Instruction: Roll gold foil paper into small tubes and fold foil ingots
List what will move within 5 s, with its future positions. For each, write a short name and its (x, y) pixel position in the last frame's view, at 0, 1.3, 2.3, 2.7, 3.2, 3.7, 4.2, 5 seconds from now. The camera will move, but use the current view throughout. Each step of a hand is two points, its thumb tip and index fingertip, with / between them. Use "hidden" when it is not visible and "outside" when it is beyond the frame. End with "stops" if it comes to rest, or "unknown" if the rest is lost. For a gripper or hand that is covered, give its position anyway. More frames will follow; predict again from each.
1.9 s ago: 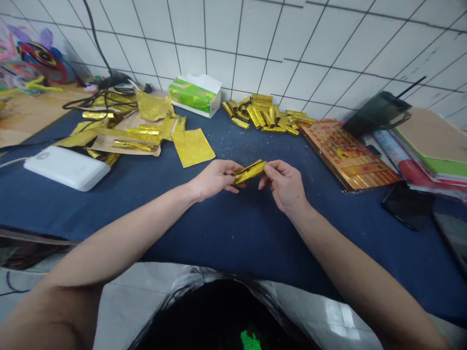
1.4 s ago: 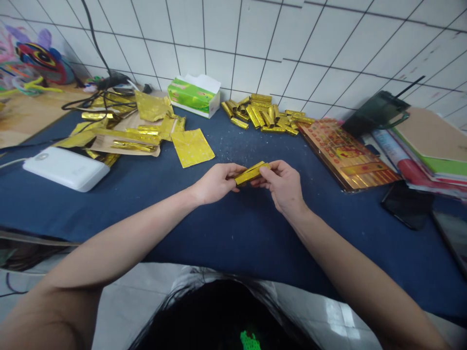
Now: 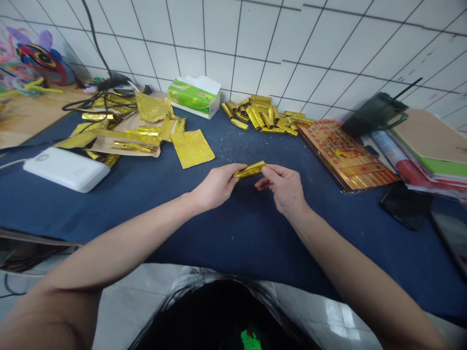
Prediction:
rolled gold foil tube: (250, 170) (252, 175) (249, 173) (249, 173) (249, 175) (251, 176) (247, 179) (244, 177)
left hand: (237, 178)/(248, 169) (239, 183)/(256, 169) (239, 181)/(251, 168) (239, 178)/(250, 170) (239, 178)/(249, 170) (243, 184)/(253, 173) (246, 184)/(256, 173) (244, 172)/(244, 171)
right hand: (261, 168)/(258, 168) (260, 172)/(258, 175) (258, 171)/(258, 178) (259, 171)/(253, 174) (255, 175)/(251, 178) (259, 173)/(260, 175) (258, 174)/(263, 173) (250, 179)/(247, 173)

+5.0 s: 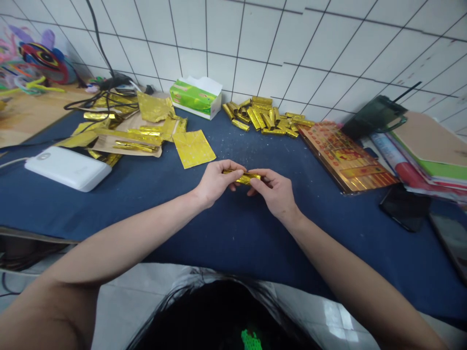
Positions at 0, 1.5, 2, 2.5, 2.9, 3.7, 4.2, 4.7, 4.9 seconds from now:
left hand: (246, 173)/(245, 172) (245, 177)/(252, 172) (249, 179)/(252, 173) (250, 176)/(249, 173) (250, 175)/(249, 176) (253, 180)/(252, 175) (251, 177)/(248, 168) stops
right hand: (251, 180)/(248, 174) (257, 175)/(259, 177) (259, 173)/(260, 167) (254, 177)/(255, 171) (260, 173)/(256, 177) (255, 178)/(253, 173) (262, 173)/(258, 171) (257, 178)/(255, 170) (256, 180)/(253, 174)

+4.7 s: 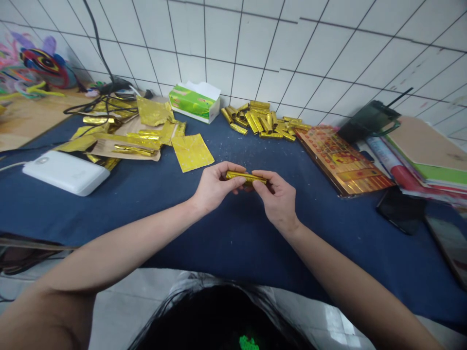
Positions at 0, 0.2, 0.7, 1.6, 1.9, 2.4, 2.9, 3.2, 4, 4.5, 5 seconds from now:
rolled gold foil tube: (246, 177) (246, 179) (242, 179) (243, 180) (244, 183) (245, 181) (244, 178) (244, 179) (249, 172) (247, 174) (245, 167)
left hand: (248, 180)/(245, 171) (247, 178)/(244, 175) (244, 171)/(239, 175) (242, 170)/(237, 175) (247, 179)/(243, 180) (242, 170)/(235, 176) (245, 179)/(243, 175) (245, 178)/(244, 176) (237, 164)/(231, 168) (236, 169)/(232, 174) (233, 166)/(232, 171)
right hand: (254, 182)/(253, 173) (253, 183)/(250, 177) (258, 179)/(253, 175) (254, 180)/(249, 176) (252, 182)/(246, 179) (256, 176)/(251, 177) (253, 179)/(252, 171) (254, 177)/(251, 176) (259, 178)/(257, 170) (254, 179)/(256, 173) (266, 171)/(266, 169)

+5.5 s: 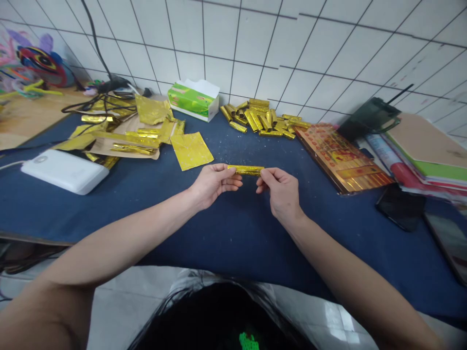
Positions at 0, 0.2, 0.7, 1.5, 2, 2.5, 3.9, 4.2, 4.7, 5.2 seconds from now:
rolled gold foil tube: (246, 170) (243, 173) (245, 178) (246, 182) (247, 180) (249, 179) (243, 181) (242, 179) stops
left hand: (236, 169)/(236, 174) (235, 164)/(230, 166) (244, 178)/(251, 172) (246, 188)/(256, 173) (243, 184)/(252, 172) (244, 186)/(256, 174) (247, 179)/(248, 178) (245, 177)/(243, 174) stops
right hand: (261, 169)/(260, 176) (259, 171)/(258, 179) (250, 178)/(249, 181) (252, 180)/(253, 184) (250, 176)/(248, 187) (257, 171)/(261, 182) (253, 177)/(254, 179) (251, 178)/(248, 174) (253, 177)/(251, 170) (251, 180)/(248, 175)

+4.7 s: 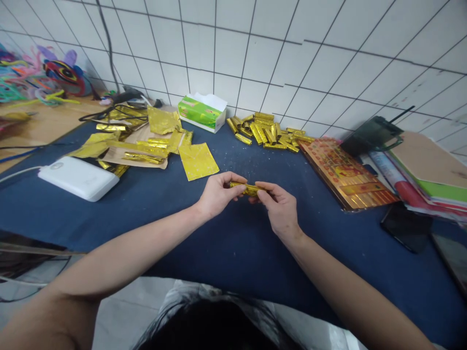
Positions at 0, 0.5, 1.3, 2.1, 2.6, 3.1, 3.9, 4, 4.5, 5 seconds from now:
rolled gold foil tube: (247, 189) (247, 191) (249, 191) (248, 195) (248, 195) (247, 194) (248, 192) (249, 193) (247, 198) (253, 172)
left hand: (248, 188)/(246, 184) (248, 190)/(246, 185) (245, 187)/(243, 185) (247, 191)/(246, 190) (249, 196)/(247, 194) (246, 191)/(245, 190) (247, 192)/(248, 189) (249, 193)/(250, 192) (247, 192)/(248, 194) (231, 177)/(234, 177)
right hand: (258, 191)/(256, 184) (255, 194)/(252, 189) (260, 192)/(259, 186) (255, 195)/(252, 191) (250, 198)/(248, 190) (259, 193)/(257, 190) (259, 195)/(257, 188) (256, 196)/(254, 191) (254, 198)/(251, 196) (262, 169)/(261, 172)

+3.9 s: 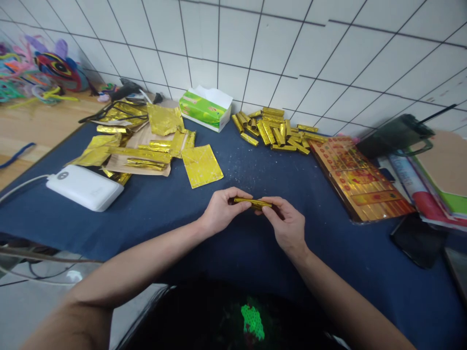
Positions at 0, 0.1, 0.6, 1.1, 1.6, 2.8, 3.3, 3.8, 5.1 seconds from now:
rolled gold foil tube: (252, 203) (254, 205) (251, 208) (259, 179) hidden hidden hidden hidden hidden
square brown-backed paper sheet: (144, 135) (144, 135) (144, 135) (144, 135) (144, 135) (160, 140) (120, 121) (5, 42) (260, 192)
crinkled gold foil sheet: (164, 120) (164, 120) (164, 120) (164, 120) (164, 120) (164, 127) (132, 92) (122, 119) hidden
left hand: (252, 204)/(253, 200) (254, 206)/(255, 203) (252, 204)/(253, 205) (236, 185)/(238, 185) (217, 156)/(217, 149) (164, 148)/(146, 141) (86, 100)/(59, 79) outside (198, 149)/(195, 145)
right hand: (264, 208)/(262, 200) (262, 209)/(259, 202) (259, 208)/(256, 205) (268, 177)/(268, 178) (264, 175)/(262, 176) (264, 176)/(261, 177) (264, 176)/(261, 177) (263, 176)/(260, 178) (272, 190)/(269, 183)

